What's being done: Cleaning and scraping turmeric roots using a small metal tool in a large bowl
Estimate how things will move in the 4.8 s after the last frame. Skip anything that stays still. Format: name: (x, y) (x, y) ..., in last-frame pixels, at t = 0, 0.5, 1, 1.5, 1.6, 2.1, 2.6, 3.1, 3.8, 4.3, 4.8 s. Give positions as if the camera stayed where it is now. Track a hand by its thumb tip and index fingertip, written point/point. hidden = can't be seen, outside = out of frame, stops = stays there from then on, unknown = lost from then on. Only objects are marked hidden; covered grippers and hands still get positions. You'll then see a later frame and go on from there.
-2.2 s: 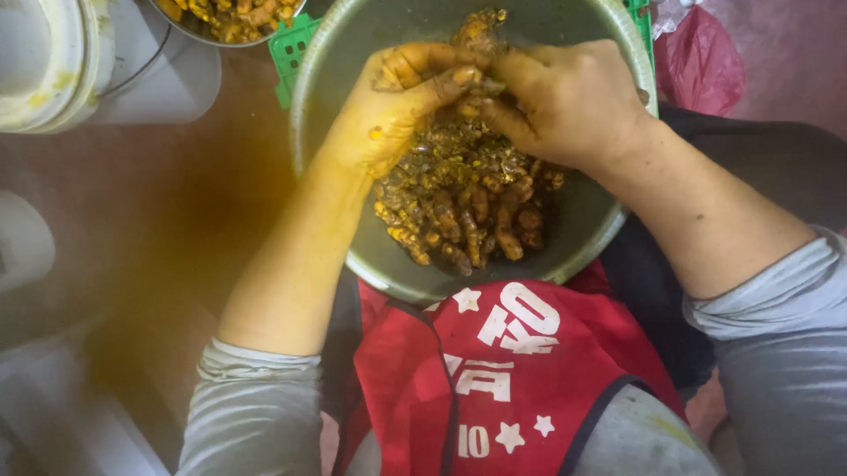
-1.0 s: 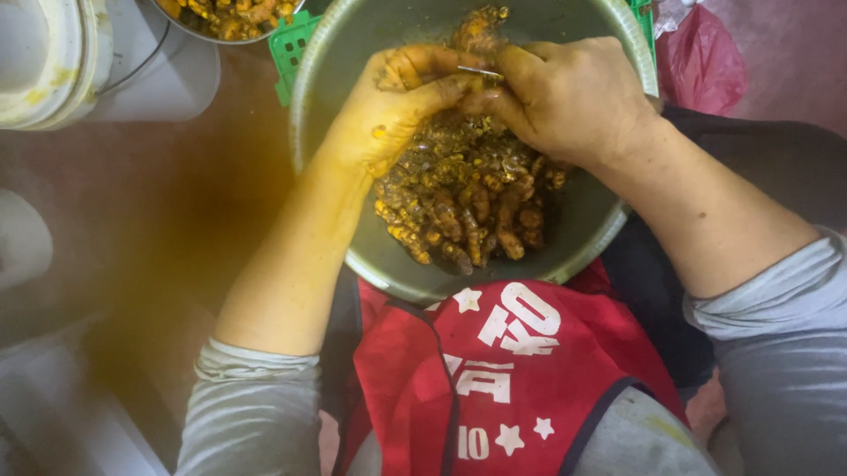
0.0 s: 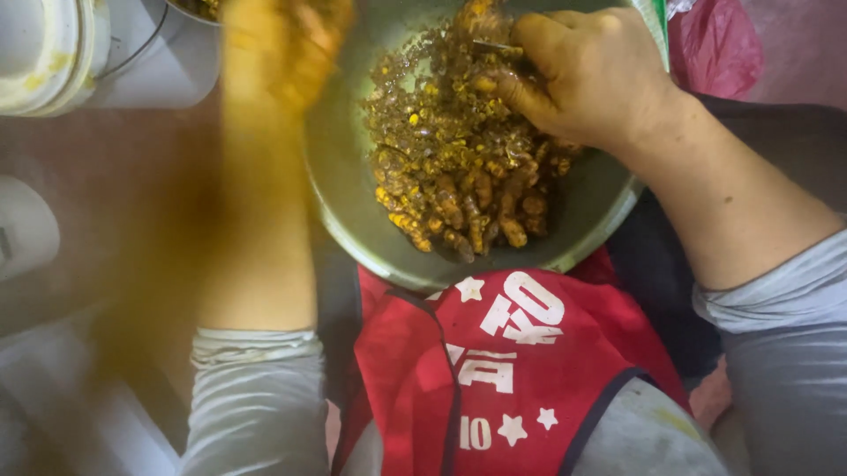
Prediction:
small metal knife: (500, 48) (494, 43) (490, 49) (476, 57) (467, 62) (459, 80) (470, 70) (474, 109) (477, 74) (477, 67) hidden
long ridged turmeric root: hidden hidden (426, 56) (441, 63) (448, 75) (449, 95) (448, 93) (446, 78) (458, 97) (458, 102) (444, 92)
left hand: outside (409, 148)/(439, 107) (453, 73)/(444, 55) (439, 7)/(432, 69) (459, 20)/(489, 39) (452, 19)/(473, 53) (448, 13)/(475, 38) (440, 2)/(464, 42) (442, 17)/(479, 43) (442, 11)/(467, 35) (435, 8)/(458, 5)
right hand: (490, 79)/(534, 51) (508, 65)/(537, 64) (480, 92)/(493, 27) (457, 151)/(494, 49) (454, 160)/(495, 55) (455, 169)/(501, 81) (455, 163)/(499, 73) (461, 142)/(499, 102) (461, 148)/(487, 58) (456, 158)/(495, 62) (466, 105)/(457, 16)

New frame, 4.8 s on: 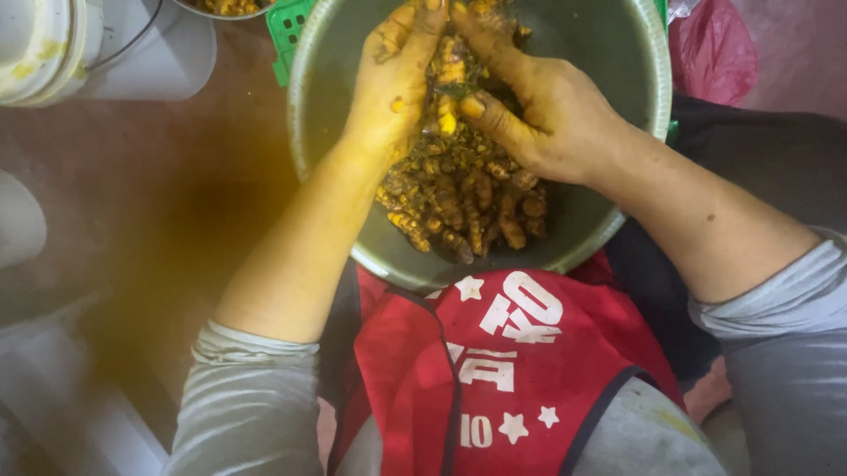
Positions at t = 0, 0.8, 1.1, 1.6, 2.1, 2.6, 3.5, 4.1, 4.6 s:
small metal knife: hidden hidden hidden hidden (480, 52) (466, 50) (461, 92) (452, 135) (462, 73)
long ridged turmeric root: (449, 90) (447, 93) (446, 91) (453, 96) (455, 93) (459, 105) (455, 92) (445, 84) (442, 82)
left hand: (441, 5)/(463, 3) (433, 5)/(456, 29) (432, 3)/(457, 32) (436, 7)/(460, 31) (434, 3)/(405, 56) (445, 18)/(450, 36) (433, 16)/(438, 18) (420, 13)/(432, 25) (424, 1)/(442, 27)
right hand: (471, 104)/(464, 14) (477, 78)/(459, 28) (473, 85)/(457, 32) (475, 81)/(457, 34) (492, 73)/(495, 56) (446, 181)/(485, 39) (452, 158)/(497, 95) (442, 154)/(492, 128) (452, 132)/(492, 90)

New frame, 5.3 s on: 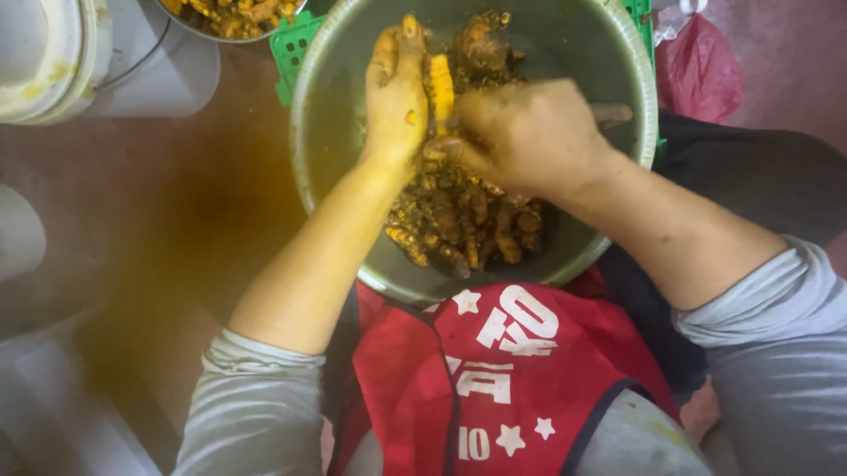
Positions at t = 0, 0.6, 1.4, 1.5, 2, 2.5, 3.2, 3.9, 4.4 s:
small metal knife: (447, 127) (466, 78) (450, 113) (442, 117) (465, 105) (512, 155) (468, 83) (457, 113) (460, 114)
long ridged turmeric root: (441, 93) (455, 86) (446, 127) (453, 124) (445, 90) (436, 98) (434, 113) (436, 119) (435, 112)
left hand: (413, 27)/(422, 51) (428, 18)/(485, 35) (446, 78)/(450, 97) (451, 87)/(474, 84) (448, 64)/(455, 61) (385, 59)/(434, 54) (348, 81)/(385, 51) (344, 97)/(388, 67) (349, 91)/(388, 61)
right hand: (433, 151)/(484, 121) (450, 139)/(477, 56) (436, 137)/(471, 131) (436, 143)/(466, 148) (477, 135)/(465, 68) (499, 106)/(490, 91) (485, 123)/(504, 122) (473, 143)/(481, 141) (484, 141)/(486, 129)

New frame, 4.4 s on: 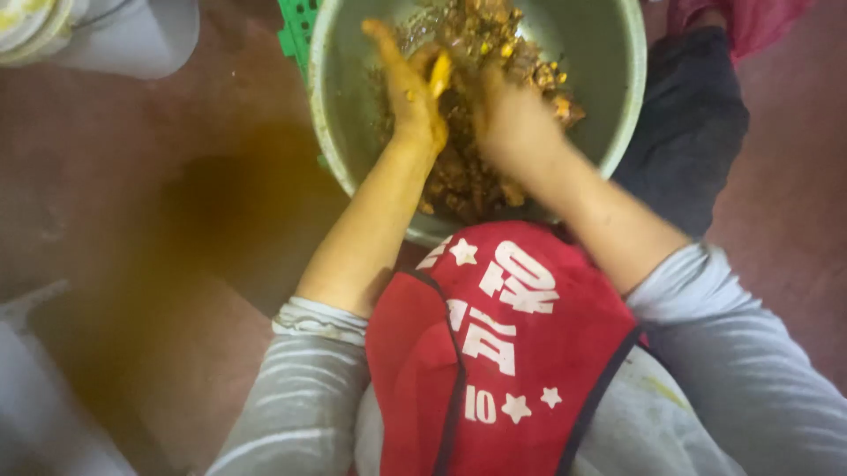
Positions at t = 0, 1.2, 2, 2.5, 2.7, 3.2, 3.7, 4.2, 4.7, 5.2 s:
small metal knife: (463, 79) (447, 82) (450, 44) (483, 26) (466, 35) (476, 32) (462, 63) (449, 91) (445, 91) (471, 76)
long ridged turmeric root: (439, 75) hidden (445, 71) (428, 54) (427, 52) (436, 68) (430, 63) (422, 62) (435, 59) (440, 66)
left hand: (363, 38)/(391, 29) (446, 45)/(467, 30) (448, 41)/(455, 26) (428, 10)/(429, 3) (383, 10)/(444, 0) (352, 27)/(446, 30) (362, 16)/(446, 23) (376, 14)/(447, 25) (441, 20)/(460, 2) (444, 29)/(470, 7)
right hand: (486, 106)/(487, 96) (463, 108)/(484, 114) (464, 65)/(463, 76) (500, 58)/(519, 90) (488, 68)/(497, 76) (491, 67)/(504, 71) (482, 109)/(476, 86) (464, 118)/(479, 121) (471, 119)/(491, 115) (484, 107)/(504, 120)

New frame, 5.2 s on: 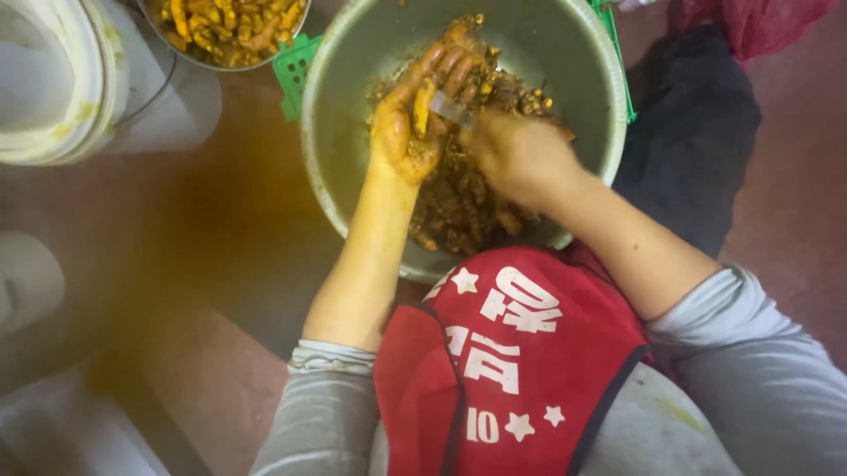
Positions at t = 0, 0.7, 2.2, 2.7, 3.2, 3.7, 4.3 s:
small metal knife: (453, 111) (436, 93) (438, 42) (451, 60) (443, 70) (440, 139) (519, 68)
long ridged turmeric root: (422, 106) (437, 80) (434, 97) (439, 99) (420, 97) (415, 101) (413, 100)
left hand: (421, 72)/(443, 48) (450, 119)/(443, 41) (434, 108)/(438, 55) (439, 107)/(441, 64) (380, 65)/(434, 45) (336, 77)/(430, 59) (418, 126)/(413, 71)
right hand: (467, 139)/(490, 147) (458, 123)/(450, 71) (462, 79)/(456, 34) (461, 88)/(457, 42) (467, 102)/(487, 117) (462, 161)/(469, 157) (507, 102)/(511, 107)

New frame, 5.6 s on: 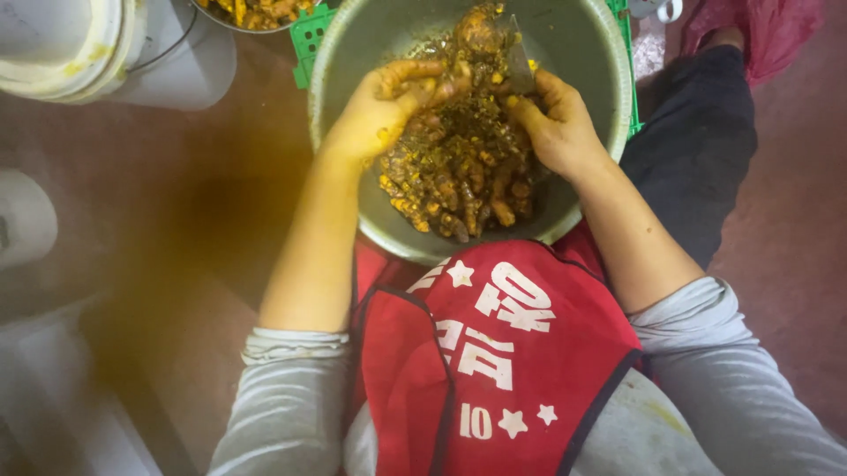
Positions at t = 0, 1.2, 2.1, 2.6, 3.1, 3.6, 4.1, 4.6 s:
small metal knife: (519, 63) (475, 46) (467, 79) (460, 88) (455, 90) (461, 64) (468, 62) (483, 39)
curved brown turmeric root: (447, 87) (455, 76) (461, 45) (461, 51) (457, 54) (450, 55) (455, 67) (467, 56)
left hand: (434, 87)/(441, 71) (445, 66)/(450, 39) (451, 47)/(478, 20) (450, 50)/(477, 20) (448, 49)/(472, 25) (443, 46)/(455, 18) (448, 51)/(467, 35) (457, 51)/(474, 33)
right hand: (514, 99)/(502, 91) (485, 81)/(477, 33) (467, 102)/(505, 76) (467, 103)/(506, 86) (463, 106)/(498, 86) (453, 100)/(487, 53) (455, 109)/(481, 42) (461, 108)/(502, 43)

